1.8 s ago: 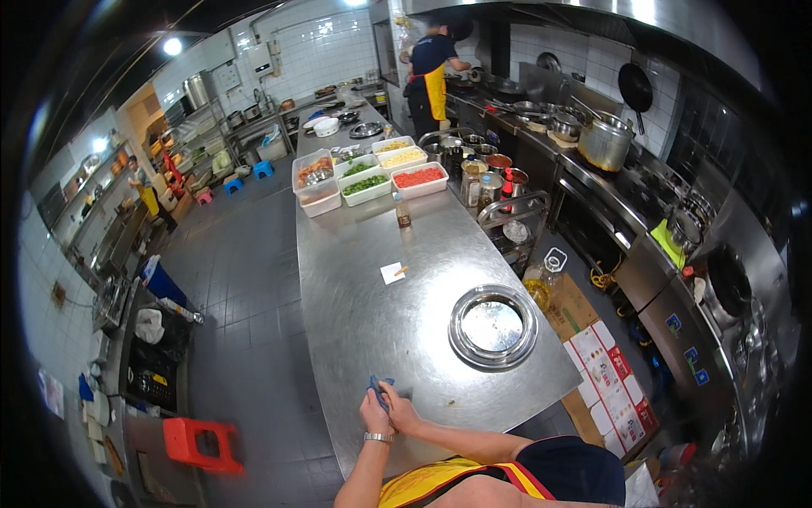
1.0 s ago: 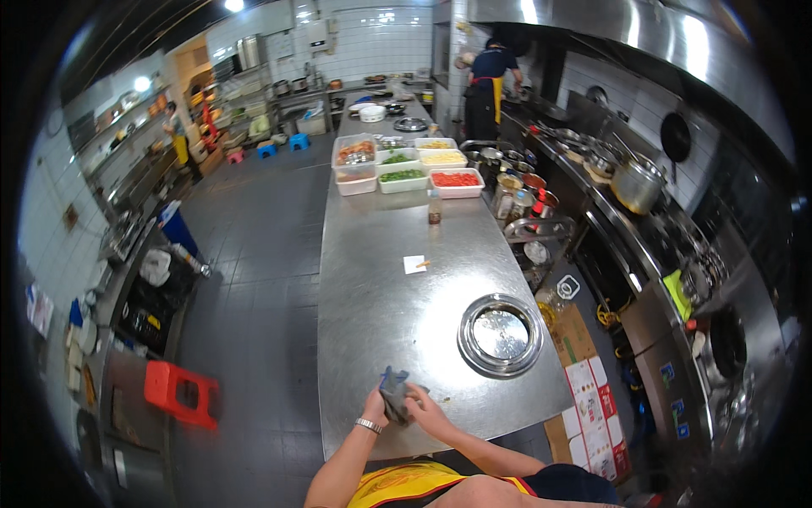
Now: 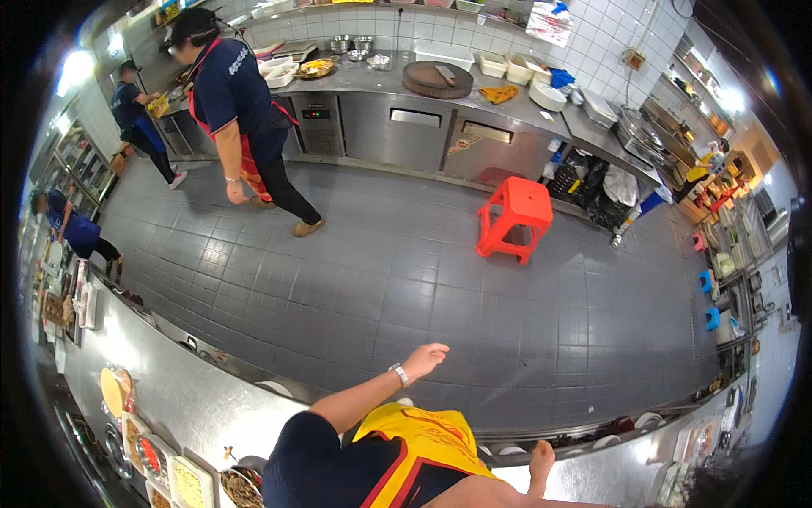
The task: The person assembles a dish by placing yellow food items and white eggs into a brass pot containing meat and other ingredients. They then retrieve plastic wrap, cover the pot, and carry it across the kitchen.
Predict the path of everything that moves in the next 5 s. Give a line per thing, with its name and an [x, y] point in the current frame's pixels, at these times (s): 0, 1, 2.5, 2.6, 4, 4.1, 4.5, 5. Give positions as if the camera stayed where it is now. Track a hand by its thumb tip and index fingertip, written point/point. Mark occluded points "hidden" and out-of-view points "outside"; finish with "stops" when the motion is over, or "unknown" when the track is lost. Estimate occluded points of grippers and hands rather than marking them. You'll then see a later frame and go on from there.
left hand: [442, 358]/[448, 352] [313, 277]/[316, 278] [328, 79]/[329, 73] [328, 79]/[329, 73] [326, 85]/[321, 75] [326, 86]/[321, 76] [315, 79]/[308, 75] [300, 79]/[294, 80]
right hand: [539, 450]/[540, 445] [421, 181]/[416, 182] [347, 91]/[351, 94] [347, 91]/[351, 94] [344, 75]/[348, 73] [340, 75]/[344, 73] [335, 58]/[340, 53] outside

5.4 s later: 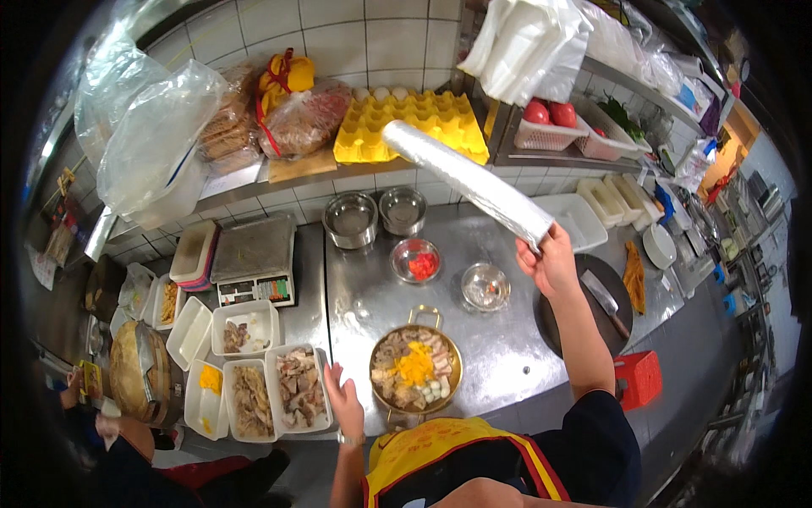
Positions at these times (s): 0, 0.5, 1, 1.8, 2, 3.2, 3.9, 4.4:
brass pot of meat and eggs: [415, 368] [415, 368] [415, 368] [415, 368] [415, 368] [421, 376] outside outside
clear plastic wrap roll: [467, 182] [441, 383] [392, 367] [377, 379] [347, 360] hidden hidden hidden
left hand: [347, 380]/[326, 364] [402, 365]/[429, 374] [391, 371]/[389, 362] [375, 382]/[373, 372] [351, 358]/[345, 350] [407, 404]/[407, 406] outside outside
right hand: [535, 224]/[525, 218] [492, 328]/[485, 339] [418, 379]/[413, 378] [443, 375]/[444, 368] [455, 374]/[456, 363] [543, 189]/[529, 176] [317, 398]/[315, 393] outside

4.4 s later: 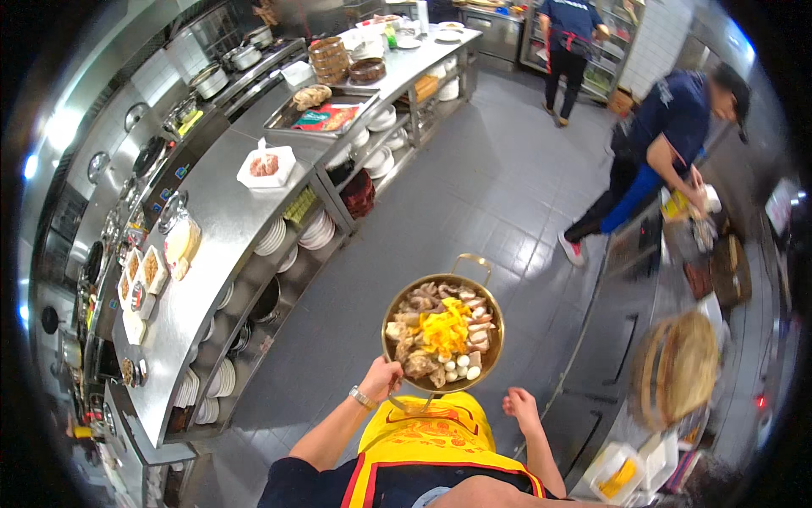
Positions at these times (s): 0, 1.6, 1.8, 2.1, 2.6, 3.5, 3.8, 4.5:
brass pot of meat and eggs: [443, 333] [423, 72] [418, 79] [421, 54] stops
left hand: [401, 367]/[401, 361] [412, 81]/[411, 81] [405, 82]/[404, 82] [411, 40]/[412, 40] [475, 36]/[473, 37] [462, 15]/[459, 17] stops
right hand: [512, 392]/[507, 392] [445, 62]/[443, 70] [447, 60]/[446, 68] [491, 45]/[489, 49] [491, 4]/[490, 5] outside outside outside

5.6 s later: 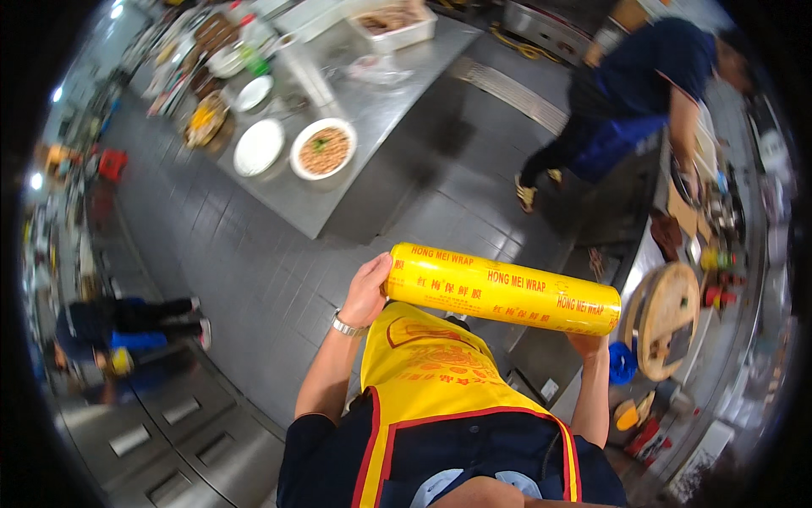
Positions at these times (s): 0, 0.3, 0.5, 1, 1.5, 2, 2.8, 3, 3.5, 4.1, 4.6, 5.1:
large yellow plastic wrap roll: [502, 290] [189, 285] [165, 281] [119, 244] [133, 184] [144, 152] [155, 121] [154, 121] [153, 120] [147, 115] [154, 118] [157, 120]
left hand: [386, 255]/[404, 256] [273, 288]/[297, 289] [219, 305]/[239, 309] [170, 295]/[182, 297] [151, 230]/[159, 234] [175, 173]/[180, 176] [185, 156]/[190, 159] [184, 153]/[190, 159] [184, 153]/[191, 161] [180, 161]/[183, 155] stops
right hand: [596, 307]/[581, 295] [495, 224]/[483, 215] [342, 210]/[329, 190] [193, 275]/[188, 269] [181, 189]/[180, 183] [247, 153]/[253, 159] [215, 148]/[218, 146] [190, 155]/[192, 150] [187, 157]/[187, 155] [188, 158]/[187, 154] [186, 160]/[187, 156] [184, 164]/[185, 160]

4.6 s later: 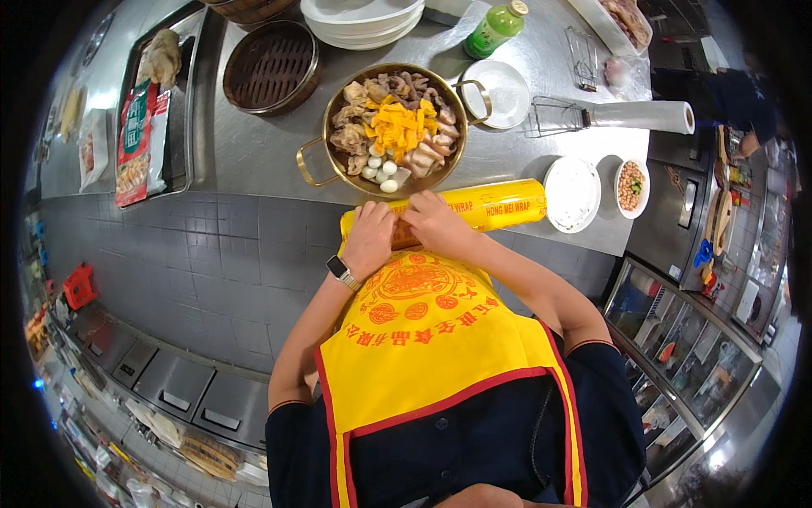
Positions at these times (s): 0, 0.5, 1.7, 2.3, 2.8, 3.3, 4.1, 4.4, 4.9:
left hand: [390, 227]/[391, 224] [389, 234]/[392, 228] [380, 243]/[384, 238] [370, 241]/[369, 240] [367, 241]/[365, 238] [369, 241]/[366, 240] [362, 248]/[363, 248] stops
right hand: [416, 228]/[410, 221] [411, 237]/[412, 231] [433, 231]/[436, 222] [445, 225]/[447, 212] [468, 212]/[474, 197] [480, 208]/[490, 192] [495, 200]/[504, 193] [496, 194]/[511, 185] [500, 190]/[513, 184]

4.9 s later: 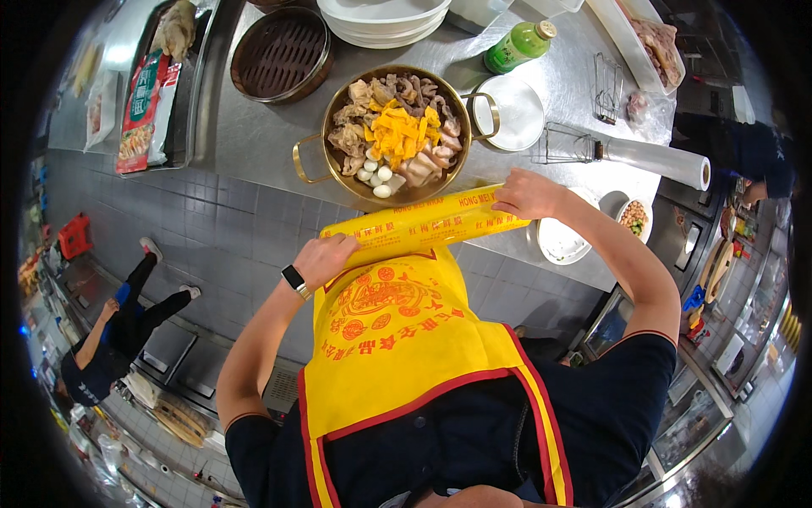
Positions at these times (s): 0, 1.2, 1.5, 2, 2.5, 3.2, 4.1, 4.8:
large yellow plastic wrap roll: [426, 222] [425, 225] [427, 223] [426, 225] [419, 233] [415, 233] [406, 241] [404, 239]
left hand: [350, 250]/[351, 247] [349, 248]/[351, 244] [355, 260]/[350, 258] [356, 273]/[354, 270] [345, 278]/[341, 276] [334, 280]/[328, 278] [302, 289]/[296, 289] [274, 270]/[261, 274]
right hand: [495, 211]/[510, 206] [521, 210]/[525, 209] [525, 224]/[529, 222] [527, 230]/[531, 227] [533, 235]/[540, 236] [545, 236]/[551, 240] [573, 232]/[587, 241] [596, 203]/[617, 210]

